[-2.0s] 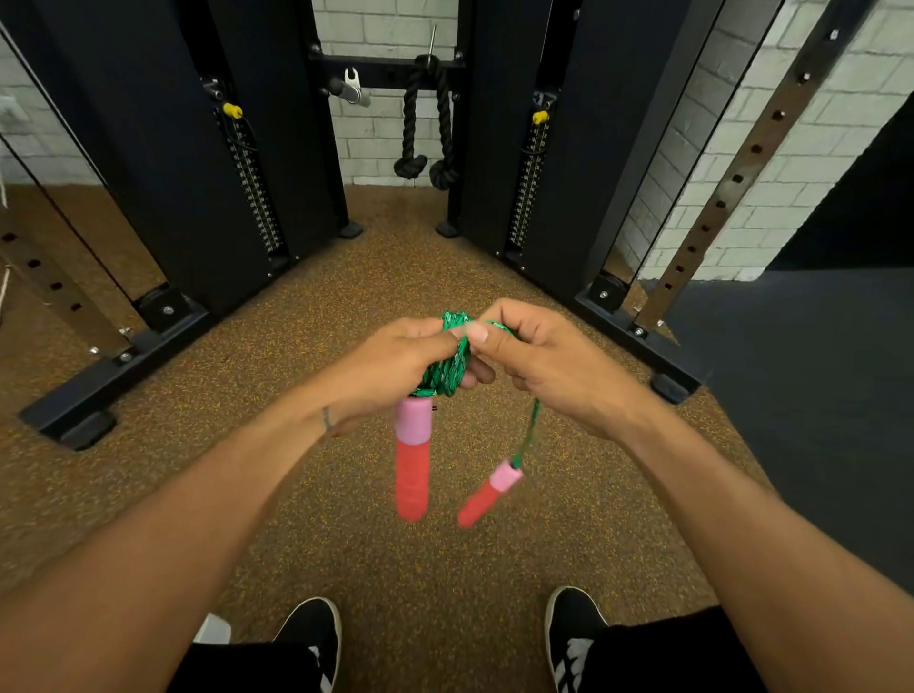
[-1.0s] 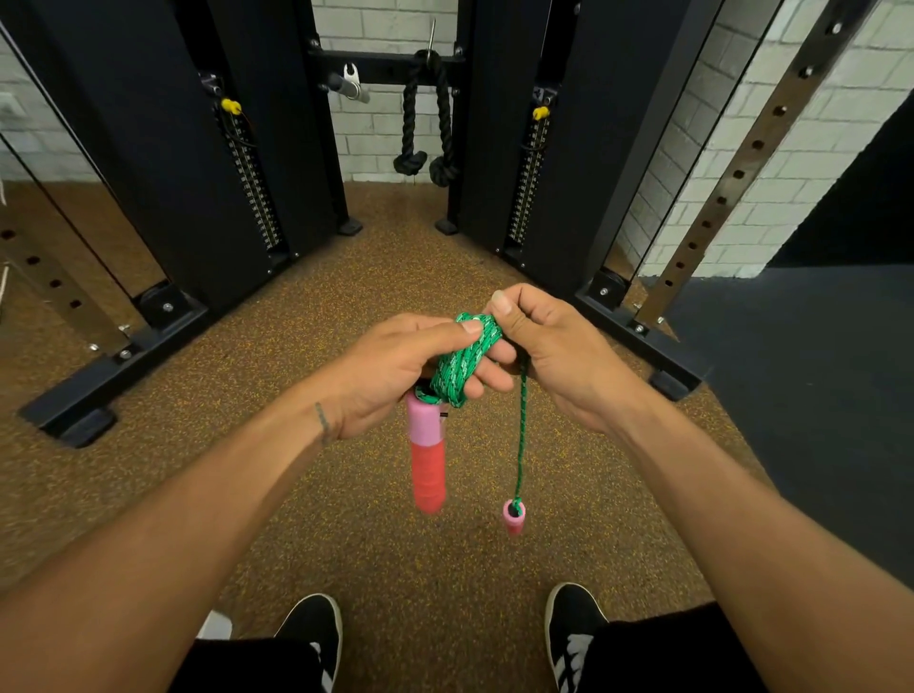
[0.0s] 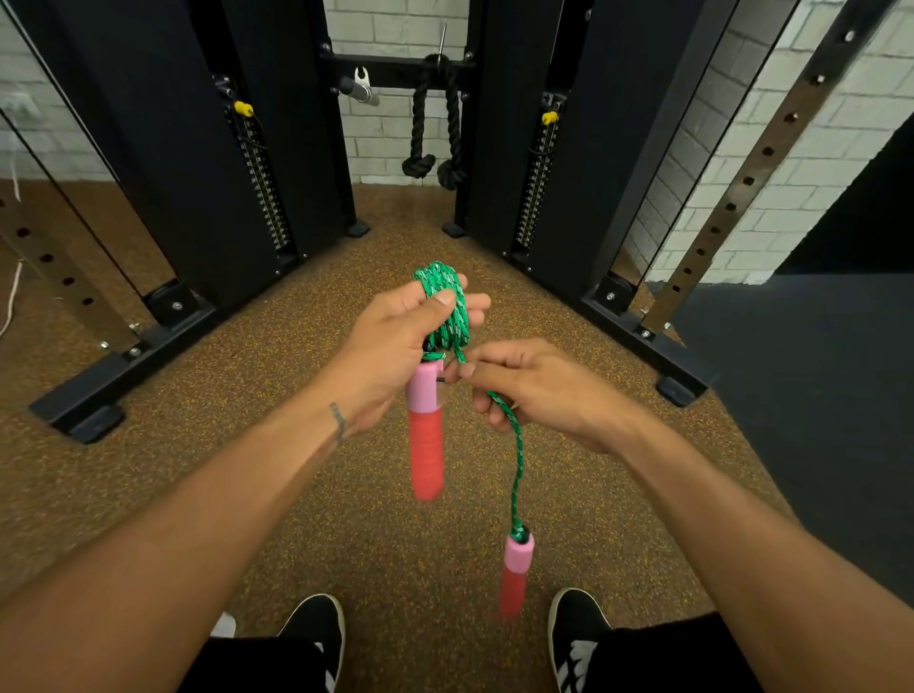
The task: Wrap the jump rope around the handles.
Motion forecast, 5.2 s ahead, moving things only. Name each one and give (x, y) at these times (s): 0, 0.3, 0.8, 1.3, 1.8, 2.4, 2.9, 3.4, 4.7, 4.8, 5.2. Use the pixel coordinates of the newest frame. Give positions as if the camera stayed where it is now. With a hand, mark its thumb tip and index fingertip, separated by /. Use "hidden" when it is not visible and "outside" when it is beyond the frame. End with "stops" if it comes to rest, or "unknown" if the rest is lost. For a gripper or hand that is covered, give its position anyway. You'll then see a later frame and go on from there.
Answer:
green jump rope with red and pink handles: (443, 326) (449, 342) (457, 367) (495, 423) (482, 389) (451, 325) (428, 327) (461, 351) (458, 400) (458, 397) (469, 392)
left hand: (448, 294)/(467, 281) (459, 316)/(478, 325) (476, 345)/(478, 363) (529, 421)/(541, 427) (507, 361)/(530, 385) (446, 274)/(475, 282) (433, 278)/(456, 288) (467, 366)/(452, 364) (456, 430)/(468, 415) (461, 426)/(474, 408) (485, 414)/(473, 389)
right hand: (460, 371)/(445, 384) (462, 387)/(470, 407) (461, 363)/(478, 355) (506, 298)/(539, 307) (522, 282)/(504, 324) (486, 338)/(476, 366) (450, 387)/(468, 402) (480, 402)/(480, 394) (463, 411)/(445, 349) (462, 399)/(447, 349) (465, 381)/(471, 365)

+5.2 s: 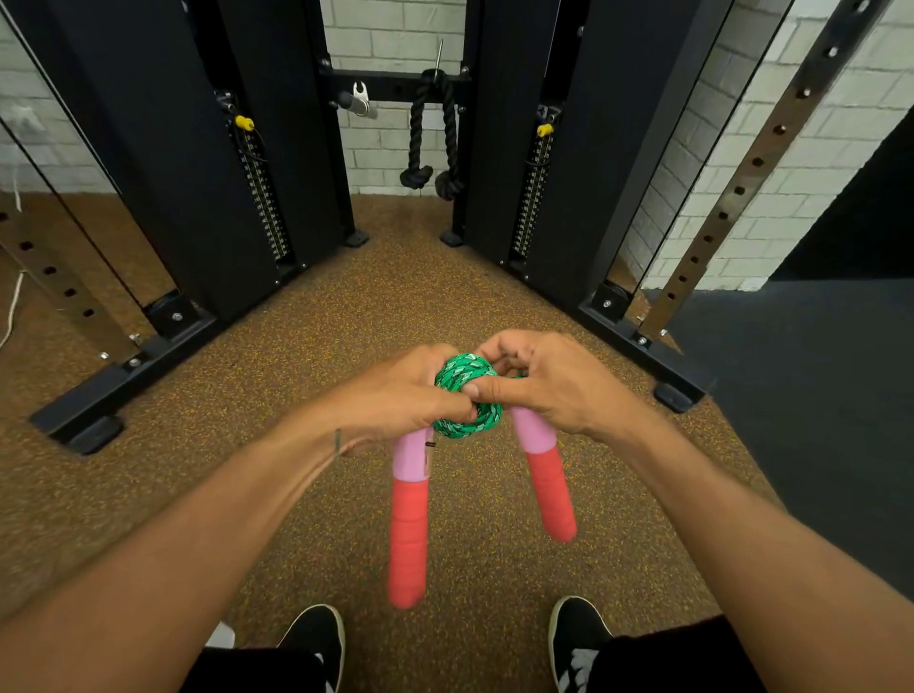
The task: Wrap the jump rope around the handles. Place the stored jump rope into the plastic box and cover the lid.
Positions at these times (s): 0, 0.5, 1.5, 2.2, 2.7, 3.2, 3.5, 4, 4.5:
green jump rope with red and pink handles: (467, 400) (467, 391) (418, 353) (232, 485) (138, 625) (168, 656) (182, 653) (193, 658) (189, 664)
left hand: (483, 421)/(471, 397) (477, 398)/(474, 373) (389, 333)/(403, 292) (154, 491)/(174, 463) (51, 633)/(83, 603) (98, 665)/(117, 635) (99, 677)/(113, 644) outside outside
right hand: (463, 389)/(468, 373) (465, 376)/(480, 379) (410, 325)/(394, 340) (182, 479)/(176, 484) (92, 623)/(72, 639) (118, 650)/(120, 674) (143, 642)/(151, 658) (148, 647)/(164, 656) (158, 655)/(171, 668)

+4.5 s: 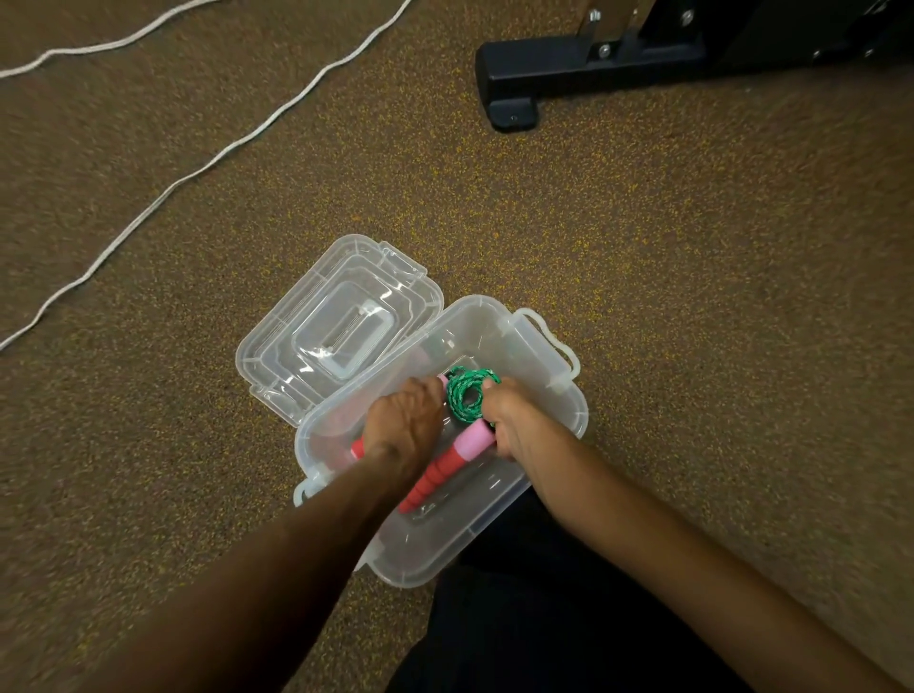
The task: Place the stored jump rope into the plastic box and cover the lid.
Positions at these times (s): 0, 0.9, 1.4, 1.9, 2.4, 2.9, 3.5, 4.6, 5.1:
clear plastic box lid: (340, 329) (340, 329) (340, 329) (337, 328) (346, 335) (346, 297) (427, 412) (441, 437) (442, 436)
left hand: (434, 393)/(428, 386) (489, 420)/(477, 395) (438, 365)/(434, 360) (355, 296)/(343, 273) (304, 273)/(294, 274) (368, 215)/(334, 236) (536, 410)/(490, 379) (564, 467)/(524, 358) (556, 485)/(520, 355)
right hand: (484, 387)/(479, 403) (545, 384)/(521, 377) (479, 371)/(469, 373) (415, 274)/(426, 280) (446, 307)/(451, 311) (473, 286)/(457, 275) (500, 279)/(489, 270) (517, 334)/(541, 314) (523, 344)/(541, 343)

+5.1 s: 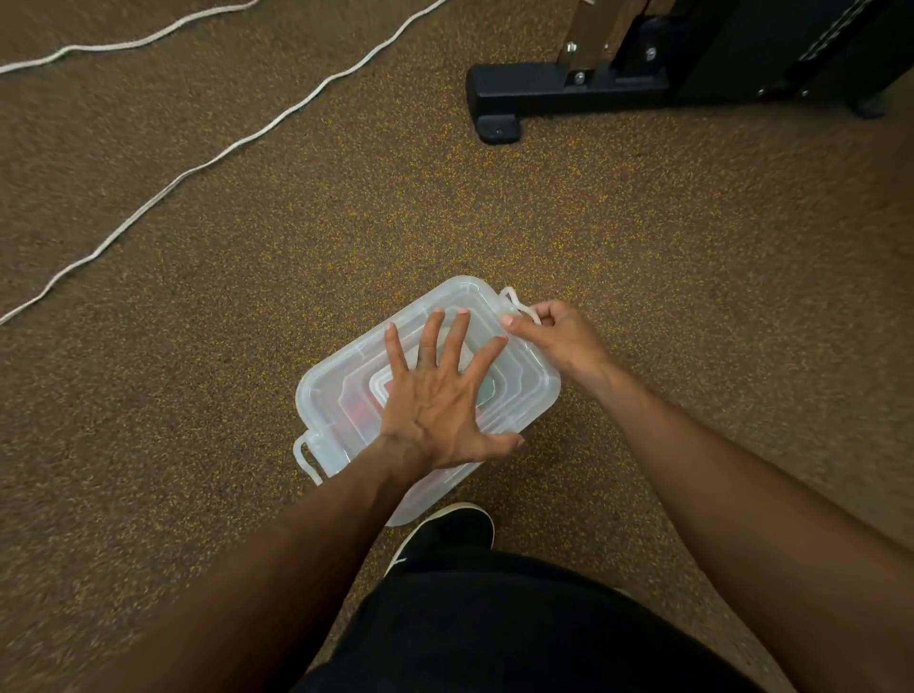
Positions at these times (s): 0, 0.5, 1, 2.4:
left hand: (525, 436)/(497, 327) (524, 435)/(494, 331) (530, 435)/(495, 336) (346, 424)/(301, 439)
right hand: (501, 318)/(516, 320) (501, 320)/(526, 314) (505, 328)/(522, 318) (381, 479)/(381, 389)

